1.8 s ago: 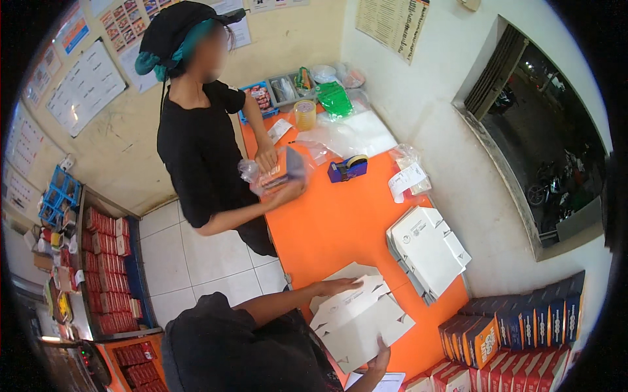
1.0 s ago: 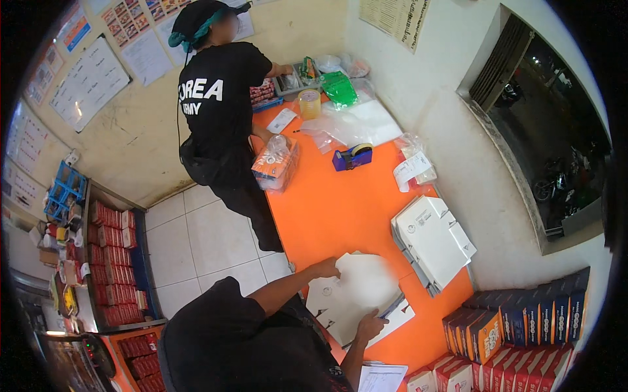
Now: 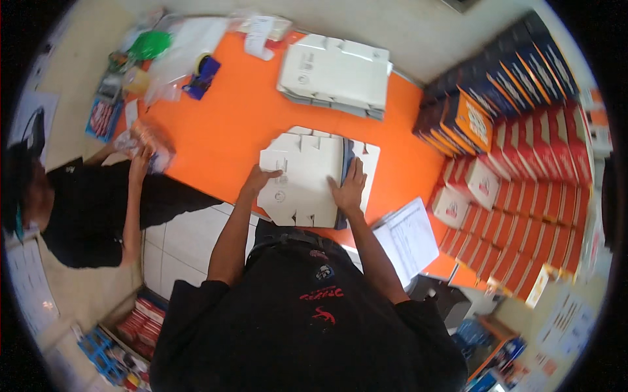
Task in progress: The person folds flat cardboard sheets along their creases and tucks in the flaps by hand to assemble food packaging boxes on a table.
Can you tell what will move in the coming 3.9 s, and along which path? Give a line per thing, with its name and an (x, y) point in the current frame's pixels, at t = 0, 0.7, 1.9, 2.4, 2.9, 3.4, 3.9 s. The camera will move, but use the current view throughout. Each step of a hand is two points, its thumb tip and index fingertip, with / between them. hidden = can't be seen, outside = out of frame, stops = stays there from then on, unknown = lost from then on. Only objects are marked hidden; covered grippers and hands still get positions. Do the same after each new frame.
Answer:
bunch of white cardboard box blanks: (304, 181) (315, 188) (318, 191) (313, 184) (313, 192) stops
left hand: (281, 173)/(278, 165) (286, 178)/(281, 165) (284, 162)/(282, 157) (280, 155)/(279, 150) (283, 159)/(281, 152) (285, 159)/(286, 151) (284, 161)/(281, 154)
right hand: (331, 175)/(358, 161) (349, 165)/(371, 144) (344, 178)/(347, 166) (330, 187)/(338, 179) (345, 169)/(339, 163) (330, 170)/(341, 150) (307, 186)/(315, 177)

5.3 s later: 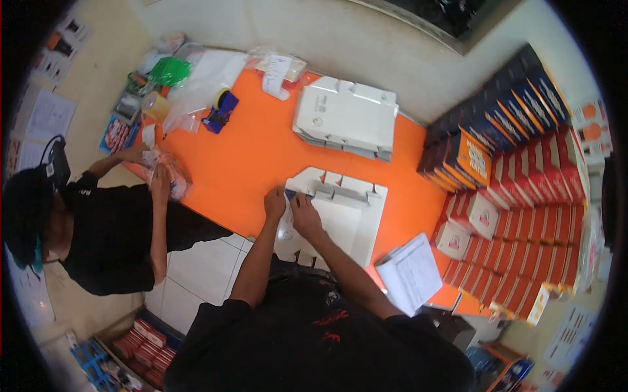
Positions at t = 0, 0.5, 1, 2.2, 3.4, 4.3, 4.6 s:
bunch of white cardboard box blanks: (329, 225) (324, 223) (319, 224) (327, 214) (325, 202) (324, 207) (328, 198)
left hand: (281, 183)/(281, 189) (282, 171)/(285, 180) (284, 173)/(285, 182) (294, 195)/(292, 193) (289, 188)/(286, 186) (287, 190)/(282, 181) (298, 182)/(296, 177)
right hand: (297, 210)/(295, 199) (373, 215)/(373, 192) (363, 223)/(366, 219) (340, 252)/(337, 240) (353, 246)/(362, 224) (352, 242)/(358, 229) (325, 245)/(332, 207)

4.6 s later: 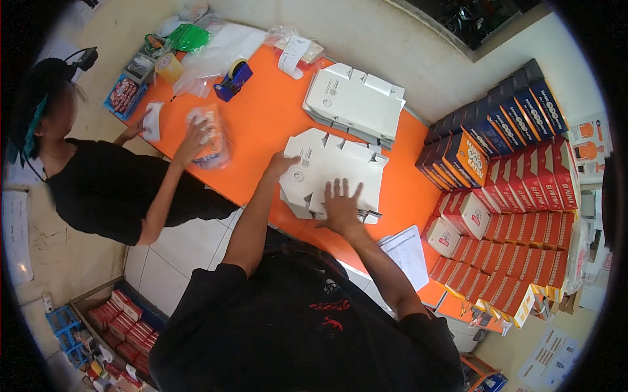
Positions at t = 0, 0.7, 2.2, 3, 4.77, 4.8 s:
bunch of white cardboard box blanks: (329, 176) (333, 179) (326, 181) (313, 189) (321, 213) (320, 214)
left hand: (301, 159)/(299, 154) (299, 166)/(290, 156) (296, 167)/(290, 162) (287, 168)/(285, 162) (327, 158)/(329, 158) (327, 158)/(329, 158)
right hand: (320, 222)/(333, 184) (327, 198)/(332, 176) (304, 203)/(308, 181) (357, 195)/(375, 197) (351, 171)/(349, 167) (350, 172)/(349, 168)

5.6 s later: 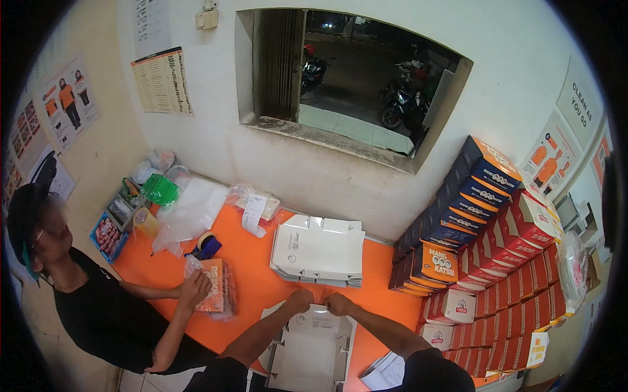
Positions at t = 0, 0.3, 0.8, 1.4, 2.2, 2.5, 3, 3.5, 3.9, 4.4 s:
bunch of white cardboard box blanks: (309, 351) (308, 354) (307, 363) (307, 365) (313, 316) (327, 258) (315, 243) stops
bunch of white cardboard box blanks: hidden hidden hidden hidden (347, 353) (347, 353) (347, 353) (349, 363) (346, 380) (350, 388)
left hand: (304, 305)/(306, 305) (307, 304)/(308, 304) (308, 321)/(308, 310) (308, 320)/(309, 314) (308, 277)/(307, 273) (284, 237)/(282, 234) (258, 300)/(245, 299) (262, 323)/(252, 320) stops
right hand: (329, 308)/(327, 307) (331, 312)/(328, 306) (325, 323)/(325, 316) (321, 333)/(326, 319) (388, 342)/(392, 337) (389, 347)/(393, 345) (343, 350)/(350, 349) (338, 347)/(352, 347) stops

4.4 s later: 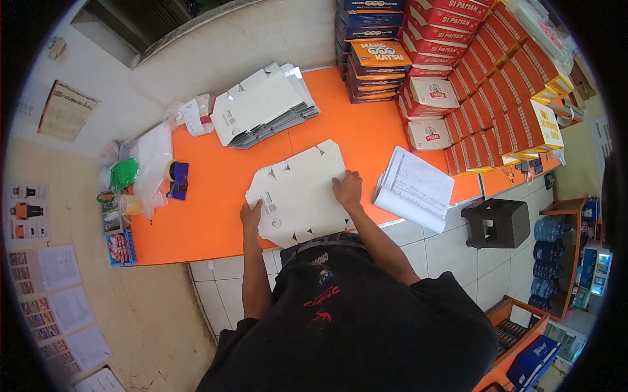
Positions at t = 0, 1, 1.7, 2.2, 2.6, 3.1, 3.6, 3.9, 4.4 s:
bunch of white cardboard box blanks: (299, 195) (226, 193) (239, 187) (259, 179) (265, 167) (253, 194) (221, 200) (253, 202) (272, 205)
left hand: (259, 201)/(256, 204) (232, 186)/(231, 178) (248, 181)/(241, 176) (314, 189)/(285, 178) (336, 194)/(298, 182) (266, 192)/(274, 189) (314, 195)/(301, 177) (329, 194)/(309, 179) (326, 190)/(300, 180)
right hand: (334, 180)/(347, 176) (338, 165)/(339, 152) (332, 163)/(333, 155) (327, 191)/(325, 182) (337, 198)/(334, 194) (334, 192)/(330, 188) (310, 191)/(304, 183) (321, 191)/(315, 188) (328, 190)/(322, 187)

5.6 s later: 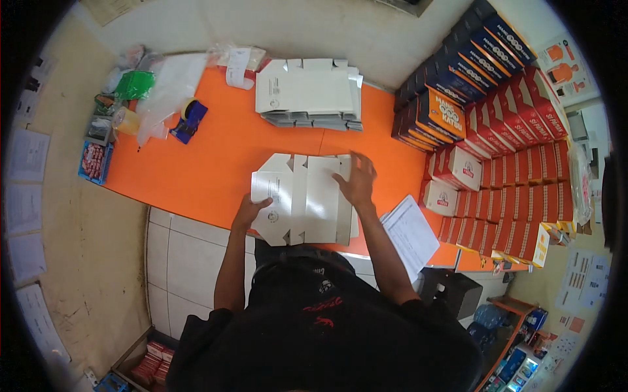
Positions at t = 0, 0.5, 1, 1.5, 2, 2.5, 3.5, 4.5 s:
bunch of white cardboard box blanks: (304, 199) (301, 206) (305, 208) (303, 210) (307, 209) (309, 209) (310, 209) (313, 213)
left hand: (272, 201)/(271, 193) (271, 192)/(266, 187) (272, 187)/(271, 185) (270, 189)/(269, 186) (277, 185)/(277, 179) (272, 174)/(274, 181) (271, 175)/(278, 180) (267, 177)/(271, 183)
right hand: (335, 176)/(354, 152) (328, 184)/(329, 167) (332, 186)/(334, 180) (320, 205)/(324, 197) (315, 185)/(319, 163) (308, 191)/(313, 185) (290, 176)/(293, 166) (288, 200)/(289, 183)

